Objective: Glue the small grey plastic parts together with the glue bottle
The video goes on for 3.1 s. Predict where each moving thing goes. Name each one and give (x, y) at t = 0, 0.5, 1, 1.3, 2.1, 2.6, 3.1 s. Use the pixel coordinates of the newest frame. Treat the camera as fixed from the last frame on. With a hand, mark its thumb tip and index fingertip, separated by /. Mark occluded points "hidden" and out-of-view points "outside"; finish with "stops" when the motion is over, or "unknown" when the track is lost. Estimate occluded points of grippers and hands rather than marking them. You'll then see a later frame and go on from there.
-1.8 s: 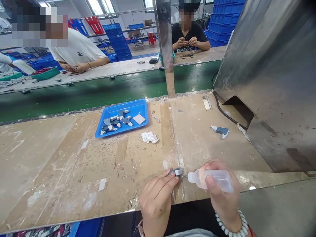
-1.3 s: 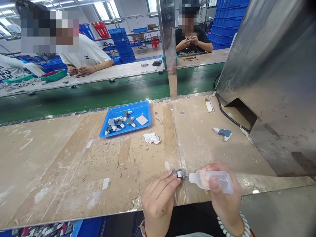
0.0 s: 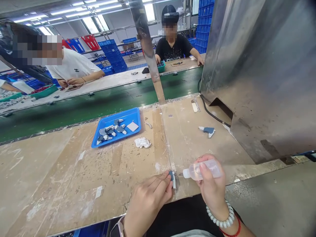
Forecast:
clear plastic glue bottle: (202, 170) (200, 169) (196, 172) (196, 172) (199, 156) (197, 161) (197, 161)
grey and white plastic part: (172, 179) (172, 176) (172, 176) (172, 176) (167, 178) (192, 236) outside
left hand: (170, 183)/(173, 184) (169, 176)/(172, 180) (169, 176)/(173, 179) (168, 176)/(172, 181) (163, 187)/(167, 175) outside/(185, 218) outside
right hand: (198, 163)/(199, 164) (192, 164)/(195, 165) (188, 169)/(192, 169) (189, 168)/(192, 168) (192, 161)/(203, 145) outside/(187, 235) outside

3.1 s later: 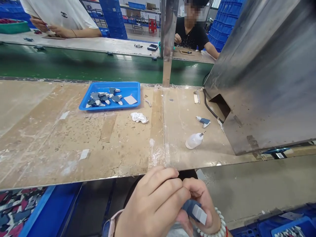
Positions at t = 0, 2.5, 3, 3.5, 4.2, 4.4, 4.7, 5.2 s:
grey and white plastic part: (194, 210) (198, 227) (190, 188) (178, 186) (168, 169) (169, 169) (174, 177) (177, 181)
left hand: (190, 220)/(190, 196) outside/(206, 226) (197, 196)/(197, 190) (191, 196)/(190, 185) (177, 176)/(175, 165) (179, 176)/(177, 166) (182, 183)/(180, 172) (183, 186)/(182, 175)

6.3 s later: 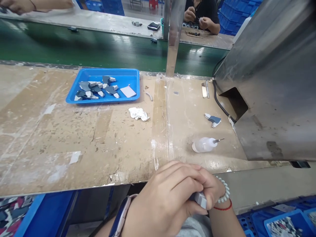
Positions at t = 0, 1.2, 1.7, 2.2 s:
grey and white plastic part: (198, 198) (204, 200) (199, 193) (191, 195)
left hand: (209, 205)/(207, 196) (224, 219)/(211, 195) (223, 217)/(208, 186) (214, 211)/(203, 189)
right hand: (208, 226)/(184, 197) (216, 212)/(194, 195) unknown

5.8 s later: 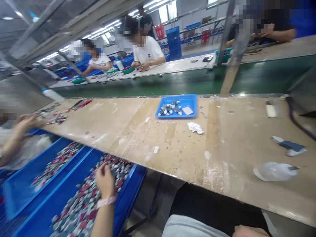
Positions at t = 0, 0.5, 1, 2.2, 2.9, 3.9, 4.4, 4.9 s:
clear plastic glue bottle: (276, 172) (276, 172) (276, 172) (276, 172) (265, 167) (308, 191) (280, 195) (276, 196)
grey and white plastic part with magenta side: (290, 146) (278, 140) outside outside (216, 170) (217, 178) stops

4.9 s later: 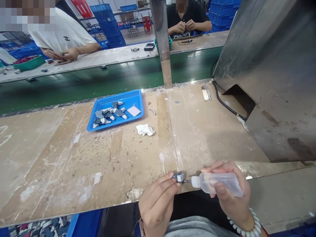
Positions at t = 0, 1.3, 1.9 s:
clear plastic glue bottle: (218, 184) (230, 172) (230, 171)
left hand: (173, 190)/(180, 187) (186, 186)/(185, 183) (177, 179)/(180, 186)
right hand: (212, 182)/(214, 176) (220, 166)/(220, 164) (215, 165)/(219, 164)

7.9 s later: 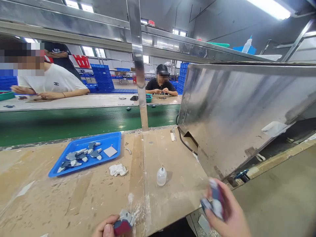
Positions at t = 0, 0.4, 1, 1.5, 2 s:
bunch of magenta and grey plastic parts: (214, 200) (170, 160) (174, 166) stops
right hand: (199, 198)/(201, 175) (172, 170)/(170, 150) outside outside outside

